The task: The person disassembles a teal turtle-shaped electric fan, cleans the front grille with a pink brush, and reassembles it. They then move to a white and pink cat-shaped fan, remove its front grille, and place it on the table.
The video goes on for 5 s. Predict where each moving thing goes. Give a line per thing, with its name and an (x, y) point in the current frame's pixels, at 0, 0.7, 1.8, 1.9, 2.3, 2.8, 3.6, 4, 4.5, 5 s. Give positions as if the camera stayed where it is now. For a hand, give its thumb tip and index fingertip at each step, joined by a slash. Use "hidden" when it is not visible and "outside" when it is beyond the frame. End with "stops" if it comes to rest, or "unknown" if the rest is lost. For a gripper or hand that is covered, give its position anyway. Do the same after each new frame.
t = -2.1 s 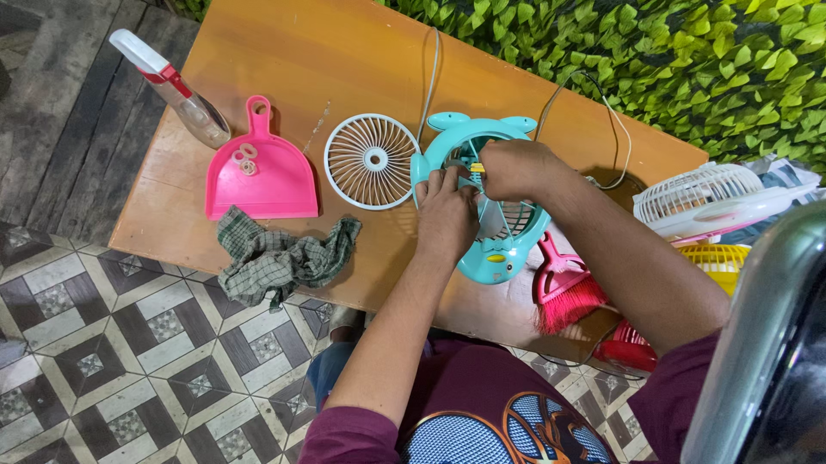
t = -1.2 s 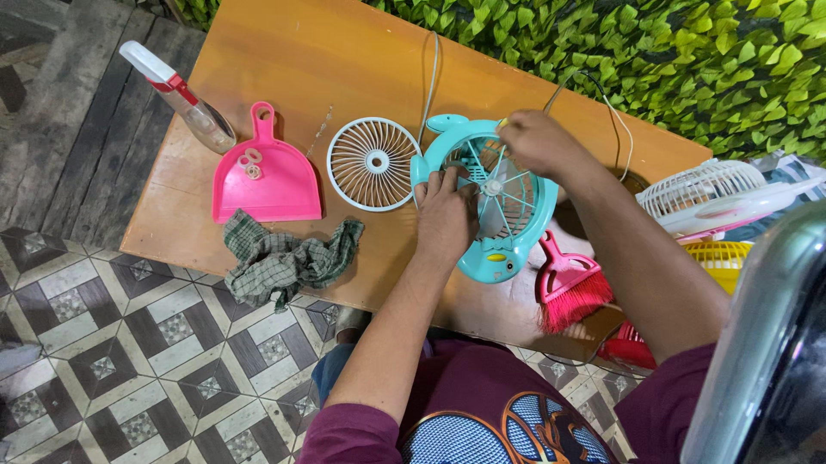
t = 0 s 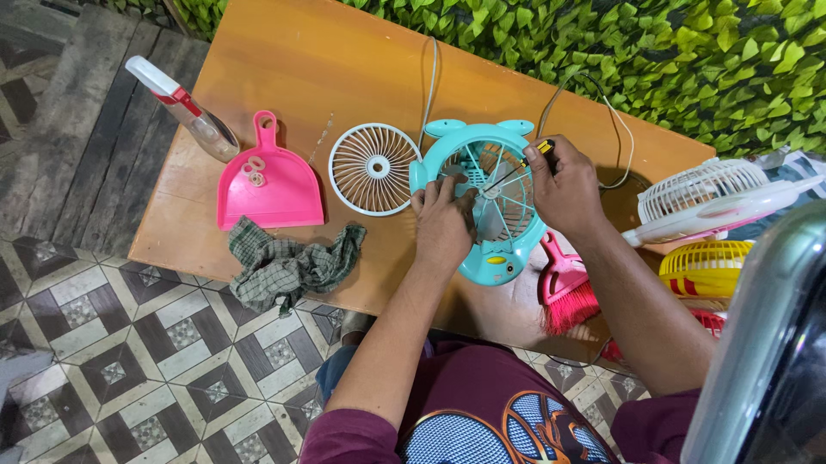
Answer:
yellow and black screwdriver: (530, 157) (534, 158) (505, 189) (509, 189) (509, 190) (523, 190) (534, 180) (603, 249) hidden hidden
left hand: (464, 217)/(475, 189) (472, 207)/(483, 189) (460, 216)/(409, 176) (461, 216)/(404, 178) (463, 215)/(406, 179) (466, 216)/(405, 177) (465, 222)/(403, 179) (450, 236)/(410, 194) (311, 210)/(307, 197) (256, 172)/(246, 177)
right hand: (529, 150)/(533, 152) (532, 149)/(537, 153) (505, 171)/(531, 160) (499, 176)/(520, 159) (499, 166)/(525, 167) (503, 165)/(523, 152) (493, 173)/(526, 172) (603, 254)/(592, 264) (526, 278)/(538, 268) (502, 283)/(529, 271)

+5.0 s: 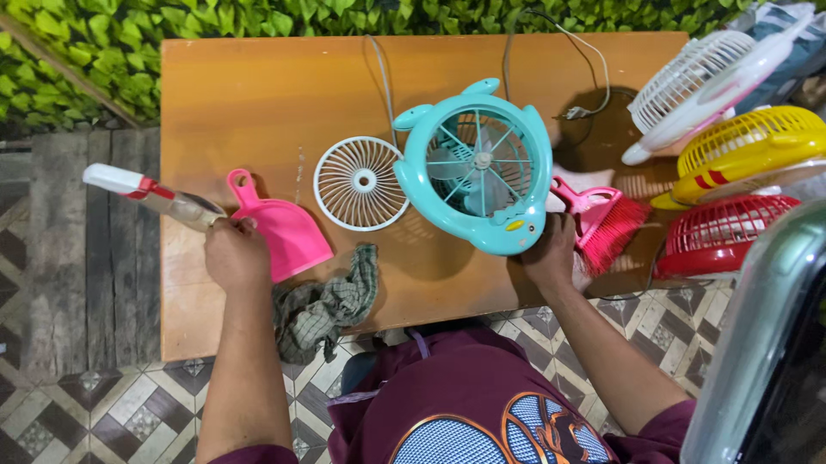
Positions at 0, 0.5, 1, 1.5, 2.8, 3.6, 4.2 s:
round white fan grille: (363, 183) (363, 183) (370, 185) (369, 201) (304, 364) outside outside
pink hand brush: (598, 219) (598, 219) (598, 219) (598, 219) (645, 160) outside outside
left hand: (247, 222)/(239, 229) (262, 227)/(246, 226) (405, 230)/(370, 175) (406, 233)/(360, 191) (262, 356)/(276, 316) (282, 423)/(307, 381) outside/(286, 418)
right hand: (517, 242)/(539, 221) (520, 240)/(539, 219) (523, 238)/(549, 212) (553, 245)/(575, 226) (613, 150)/(621, 159) (378, 334)/(393, 325) (376, 376)/(358, 352)

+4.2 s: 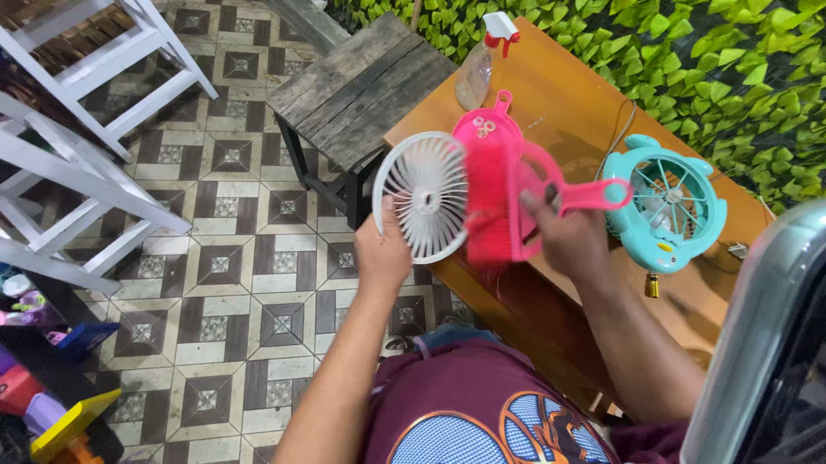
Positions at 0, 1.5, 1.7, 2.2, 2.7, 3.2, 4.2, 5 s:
round white fan grille: (427, 198) (434, 202) (419, 213) (410, 203) (389, 200) (369, 208) (395, 248) (391, 211)
pink hand brush: (519, 201) (469, 218) (499, 222) (434, 277) (445, 252) (486, 213) (454, 233) (445, 225)
left hand: (390, 200)/(405, 203) (380, 206)/(402, 213) (371, 215)/(394, 205) (369, 218)/(393, 225) (340, 214)/(370, 208) (314, 218)/(342, 220) (409, 262)/(410, 292) (357, 205)/(366, 209)
right hand: (505, 221)/(496, 208) (482, 220)/(478, 206) (487, 226)/(480, 208) (440, 261)/(430, 232) (461, 244)/(457, 235) (502, 211)/(503, 215) (448, 223)/(430, 219) (488, 197)/(481, 213)

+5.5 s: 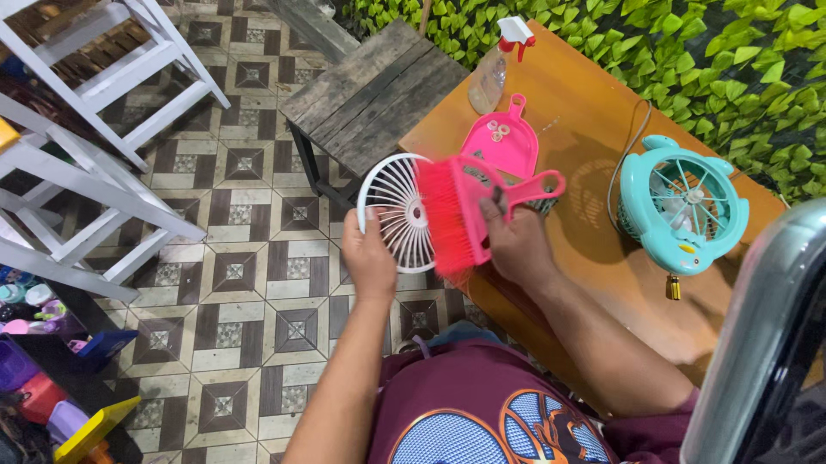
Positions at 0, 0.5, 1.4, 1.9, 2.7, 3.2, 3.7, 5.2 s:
round white fan grille: (409, 213) (393, 212) (388, 219) (414, 247) (396, 206) (402, 204) (429, 225) (462, 253)
pink hand brush: (472, 209) (475, 241) (451, 263) (477, 201) (459, 218) (486, 198) (490, 200) (430, 254)
left hand: (365, 206)/(380, 211) (346, 212)/(369, 217) (339, 216)/(361, 223) (366, 225)/(387, 240) (365, 226)/(379, 221) (373, 233)/(381, 224) (396, 238)/(408, 230) (408, 236)/(425, 241)
right hand: (477, 228)/(472, 244) (487, 243)/(488, 239) (464, 259)/(460, 265) (486, 203)/(485, 207) (475, 217)/(474, 229) (499, 191)/(494, 207) (499, 196)/(494, 216) (498, 229)/(463, 229)

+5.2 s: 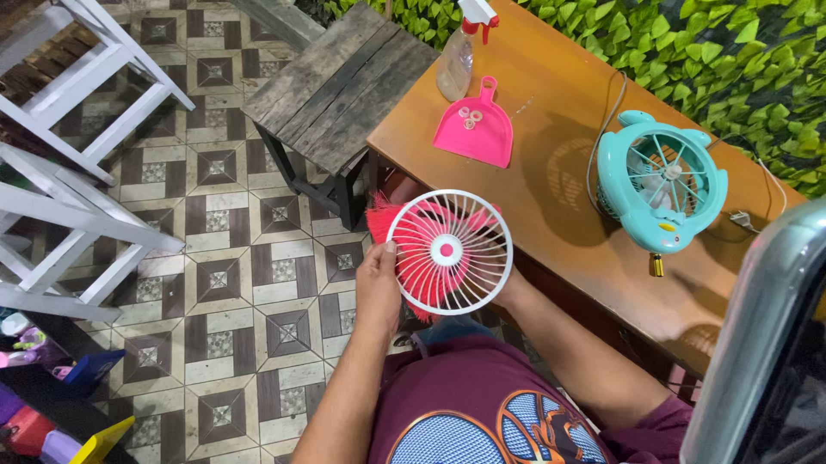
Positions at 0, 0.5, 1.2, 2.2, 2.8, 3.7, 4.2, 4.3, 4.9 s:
round white fan grille: (448, 251) (466, 246) (509, 241) (553, 233) (577, 241) (571, 221) (593, 236) (601, 239) (587, 246)
pink hand brush: (416, 255) (408, 274) (402, 196) (547, 289) (633, 268) (628, 312) (679, 289) (648, 297) (661, 270)
left hand: (390, 242)/(409, 244) (385, 237)/(399, 262) (377, 194)/(372, 202) (500, 238)/(512, 244) (536, 228)/(545, 237) (532, 217)/(539, 216) (554, 238)/(563, 239) (565, 240)/(574, 241) (547, 241)/(558, 241)
right hand: (482, 223)/(447, 226) (508, 244)/(505, 220) (566, 247)/(539, 233) (578, 290)/(573, 277) (642, 282)/(669, 254) (652, 327)/(673, 297) (682, 304)/(694, 293) (670, 306)/(702, 280) (668, 288)/(671, 286)

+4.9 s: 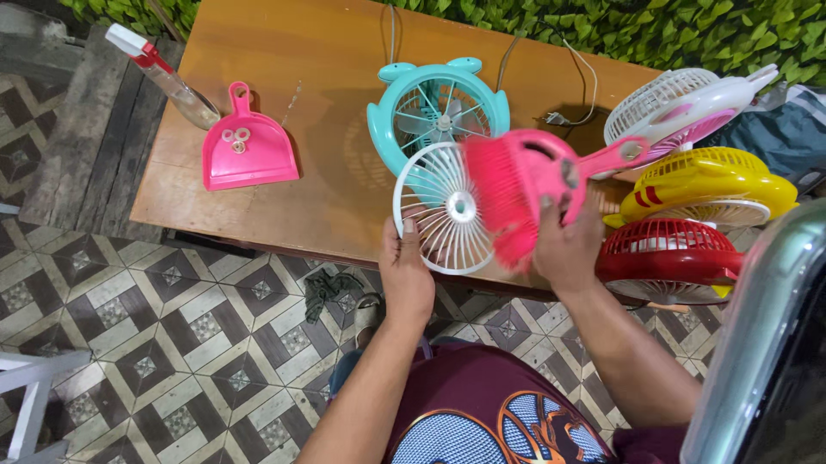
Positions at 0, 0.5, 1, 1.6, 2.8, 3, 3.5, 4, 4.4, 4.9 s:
round white fan grille: (450, 208) (408, 202) (385, 227) (436, 210) (464, 115) (461, 114) (458, 104) (461, 107) (461, 108) (461, 115)
pink hand brush: (534, 189) (528, 235) (555, 203) (541, 209) (556, 186) stops
left hand: (410, 223)/(423, 214) (354, 215)/(369, 205) (337, 243)/(346, 229) (395, 216)/(404, 215) (426, 137)/(415, 118) (424, 138)/(412, 116) (418, 134)/(403, 105) (425, 132)/(410, 103) (426, 133)/(409, 103) (426, 141)/(415, 115)
right hand: (543, 208)/(550, 201) (541, 246)/(545, 231) (560, 214)/(560, 208) (539, 236)/(533, 257) (477, 151)/(498, 110) (478, 151)/(497, 110) (472, 149)/(493, 102) (475, 151)/(497, 108) (474, 152)/(496, 109) (474, 158)/(496, 115)

